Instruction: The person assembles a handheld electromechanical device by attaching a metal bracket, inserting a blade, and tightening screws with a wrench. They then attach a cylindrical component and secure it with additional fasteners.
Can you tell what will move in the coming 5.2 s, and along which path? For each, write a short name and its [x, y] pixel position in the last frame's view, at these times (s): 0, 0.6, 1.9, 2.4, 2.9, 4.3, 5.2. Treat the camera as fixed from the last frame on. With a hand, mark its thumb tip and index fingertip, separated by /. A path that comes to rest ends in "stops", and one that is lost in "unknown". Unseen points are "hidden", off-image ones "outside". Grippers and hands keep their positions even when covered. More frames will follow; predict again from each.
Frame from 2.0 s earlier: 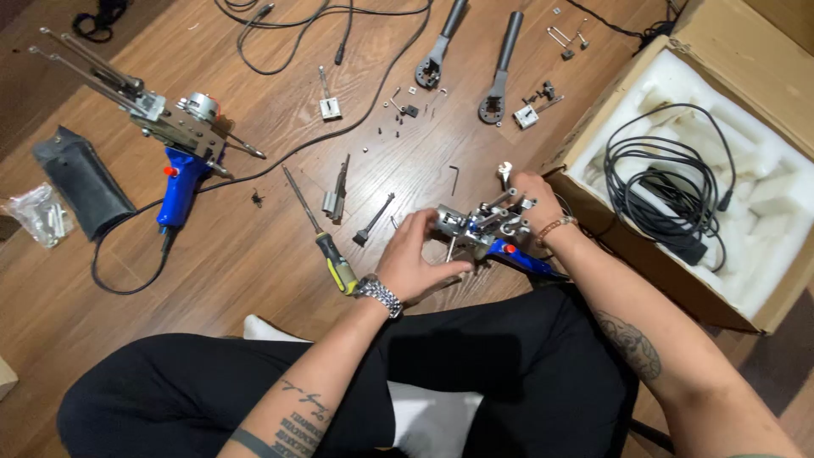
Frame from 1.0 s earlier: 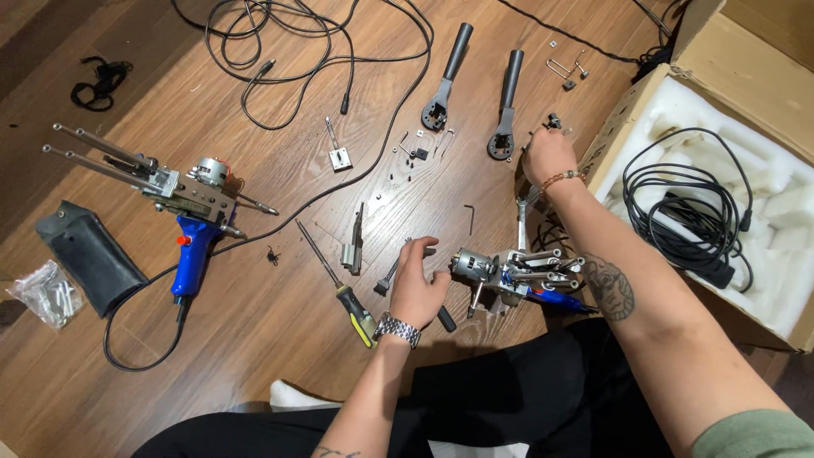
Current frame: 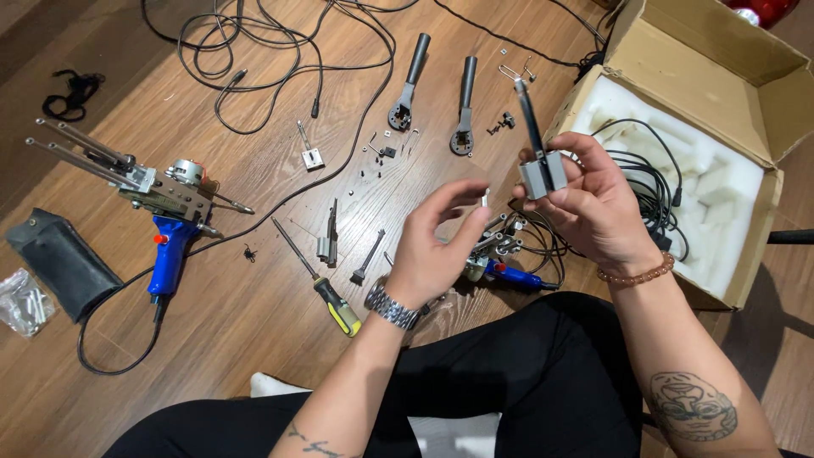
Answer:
metal slider block with blade: [543, 172] [498, 173] [484, 185] [483, 188] [504, 183] [504, 212] [513, 217]
left hand: [487, 211]/[488, 182] [483, 178]/[480, 166] [469, 182]/[472, 180] [470, 184]/[474, 185] [487, 193]/[487, 179] [490, 238]/[498, 192] [513, 241]/[527, 195]
right hand: [550, 198]/[553, 145] [506, 199]/[501, 143] [506, 193]/[494, 159] [506, 195]/[493, 163] [494, 222]/[494, 162] [499, 245]/[508, 199] [504, 252]/[512, 219]

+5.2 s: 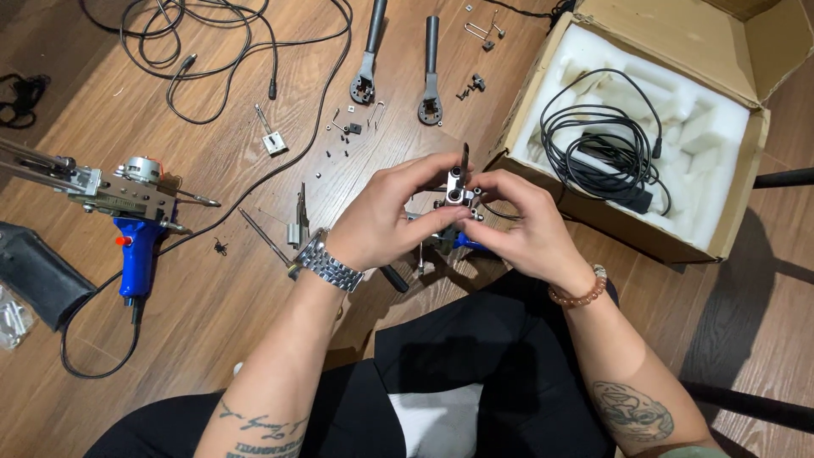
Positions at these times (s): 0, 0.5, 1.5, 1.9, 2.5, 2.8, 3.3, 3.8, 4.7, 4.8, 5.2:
partly assembled blue-handled tufting gun: [455, 234] [448, 227] [462, 245] [466, 245] [466, 247] [465, 247] [464, 246] [465, 247] [473, 245] stops
metal slider block with blade: [455, 187] [419, 195] [456, 206] [455, 204] [471, 202] [476, 202] [475, 201] [477, 201] [486, 201] stops
left hand: [460, 212]/[469, 161] [432, 219]/[426, 166] [470, 232]/[472, 185] [470, 232]/[469, 175] [484, 233]/[486, 170] [486, 231]/[491, 169] [476, 222]/[491, 163] [483, 224]/[493, 168] [495, 223]/[506, 168] [495, 225]/[506, 168] [490, 217]/[503, 169]
right hand: [461, 224]/[465, 188] [466, 224]/[468, 195] [477, 240]/[477, 204] [468, 236]/[479, 198] stops

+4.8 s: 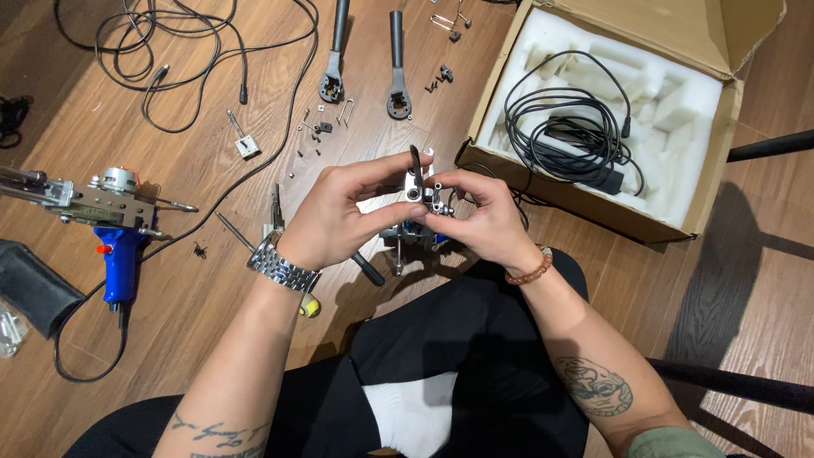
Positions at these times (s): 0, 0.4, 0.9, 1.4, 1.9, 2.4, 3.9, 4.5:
left hand: [425, 209]/[431, 152] [418, 201]/[428, 153] [416, 203]/[430, 152] [413, 201]/[430, 154] [417, 205]/[430, 156] [408, 208]/[423, 158] [416, 202]/[427, 153] [420, 209]/[408, 133]
right hand: [421, 218]/[424, 183] [418, 218]/[423, 184] [418, 218]/[423, 185] [419, 218]/[425, 182] [420, 218]/[425, 185] [419, 218]/[424, 185] [417, 217]/[422, 184] [410, 207]/[413, 169]

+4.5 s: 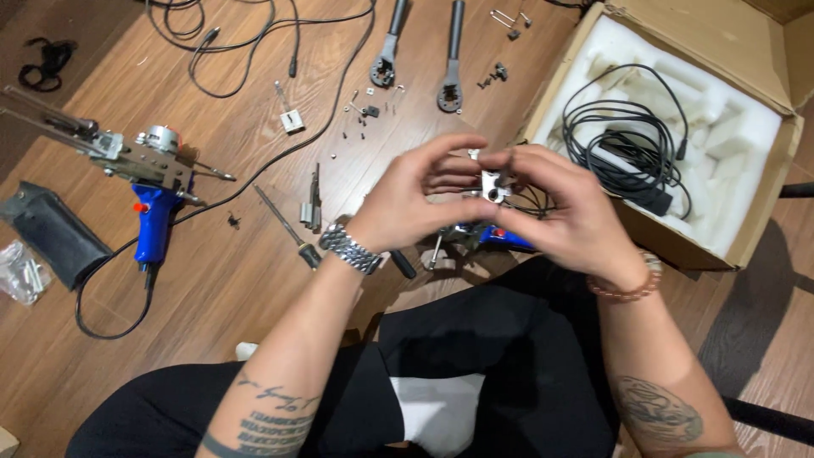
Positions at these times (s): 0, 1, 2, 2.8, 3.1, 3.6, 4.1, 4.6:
partly assembled blue-handled tufting gun: [481, 234] [454, 234] [462, 237] [466, 235] [470, 238] [478, 238] [470, 236] [471, 236]
metal slider block with blade: [492, 186] [517, 176] [573, 187] [526, 225] [518, 233] [508, 230] stops
left hand: [493, 215]/[485, 135] [482, 195]/[493, 179] [444, 209]/[465, 175] [440, 269]/[431, 263] [455, 279]/[447, 267] [437, 240]/[455, 231] [453, 265]/[449, 219] [448, 255]/[444, 223]
right hand: [481, 212]/[490, 173] [511, 205]/[511, 155] [581, 194]/[559, 164] [496, 237]/[510, 238] [484, 264]/[492, 241] [468, 267]/[493, 245] [474, 255]/[482, 234] [461, 267]/[476, 237]

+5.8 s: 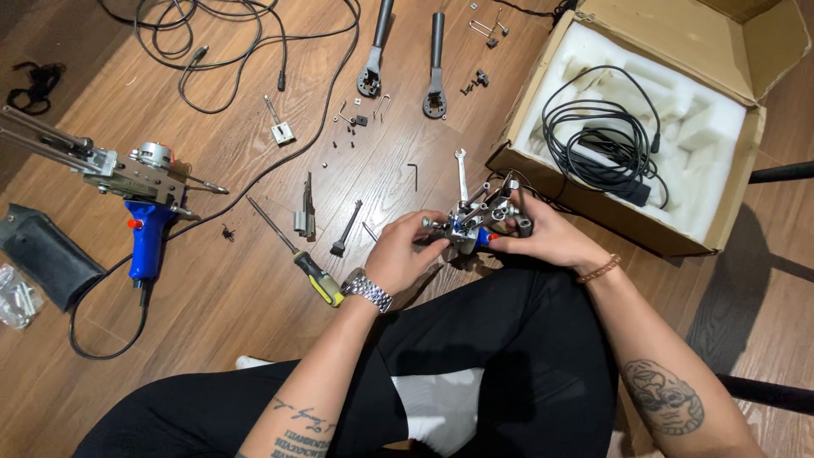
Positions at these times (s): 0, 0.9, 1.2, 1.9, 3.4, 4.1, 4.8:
metal slider block with blade: [521, 219] [509, 206] [509, 204] [566, 166] [499, 189] stops
left hand: [443, 244]/[443, 220] [442, 216]/[452, 201] [442, 215]/[450, 201] [451, 280]/[445, 264] [495, 207]/[501, 163] stops
right hand: [493, 248]/[500, 217] [469, 257]/[477, 203] [466, 257]/[470, 205] [550, 182]/[551, 151] [490, 217]/[511, 155] [500, 221]/[513, 179] [490, 221]/[503, 180]

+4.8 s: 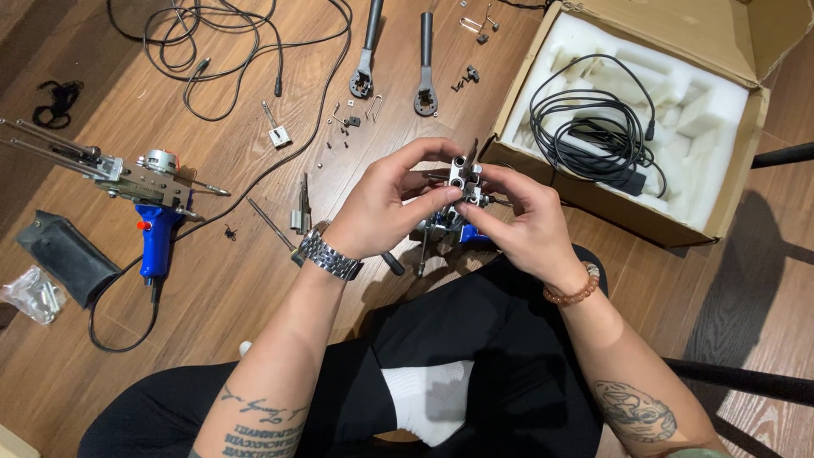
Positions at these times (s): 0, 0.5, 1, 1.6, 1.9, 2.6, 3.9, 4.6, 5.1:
metal slider block with blade: [462, 173] [460, 173] [462, 174] [460, 174] [446, 177] stops
left hand: [458, 191]/[461, 147] [453, 190]/[456, 147] [459, 192]/[462, 148] [457, 197]/[463, 151] [446, 199]/[446, 155] [448, 200]/[444, 160] [448, 200]/[451, 158] [350, 192]/[345, 159] [379, 211]/[372, 160]
right hand: [460, 210]/[470, 170] [456, 209]/[471, 162] [456, 206]/[465, 166] [450, 240]/[458, 192] [452, 232]/[455, 212] [451, 238]/[453, 202] [467, 200]/[484, 164] [324, 254]/[331, 242] [366, 262]/[378, 251]

